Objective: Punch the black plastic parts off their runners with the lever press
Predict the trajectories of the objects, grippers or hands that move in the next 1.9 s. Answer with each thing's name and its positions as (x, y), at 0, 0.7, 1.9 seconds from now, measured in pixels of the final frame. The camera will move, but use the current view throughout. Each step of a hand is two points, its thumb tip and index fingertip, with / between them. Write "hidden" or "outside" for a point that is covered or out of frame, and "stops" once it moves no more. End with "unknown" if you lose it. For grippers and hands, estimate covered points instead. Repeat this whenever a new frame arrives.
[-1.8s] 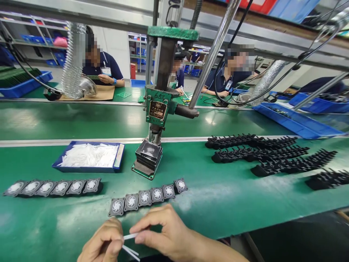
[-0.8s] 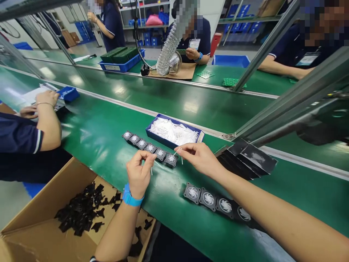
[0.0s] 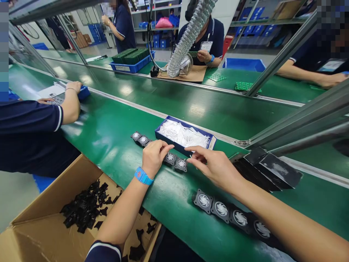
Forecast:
white plastic pin: (185, 159) (197, 154) (161, 146)
left hand: (174, 144)/(167, 149) (180, 160)/(174, 161) (148, 134)/(140, 121)
right hand: (189, 158)/(184, 151) (195, 146)/(194, 145) (161, 139)/(160, 141)

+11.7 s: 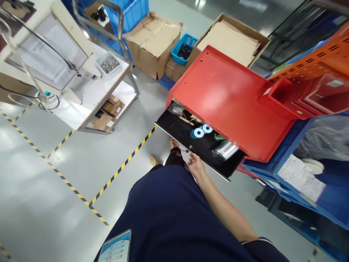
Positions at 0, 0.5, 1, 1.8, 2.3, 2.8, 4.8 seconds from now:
blue solder wire spool: (197, 133) (197, 133) (197, 133) (197, 133) (199, 137) (181, 162) hidden
right hand: (194, 152)/(191, 151) (194, 156)/(191, 159) (189, 161)/(188, 164) (198, 141)/(201, 137) (197, 139)/(200, 142) (183, 161)/(180, 160) unknown

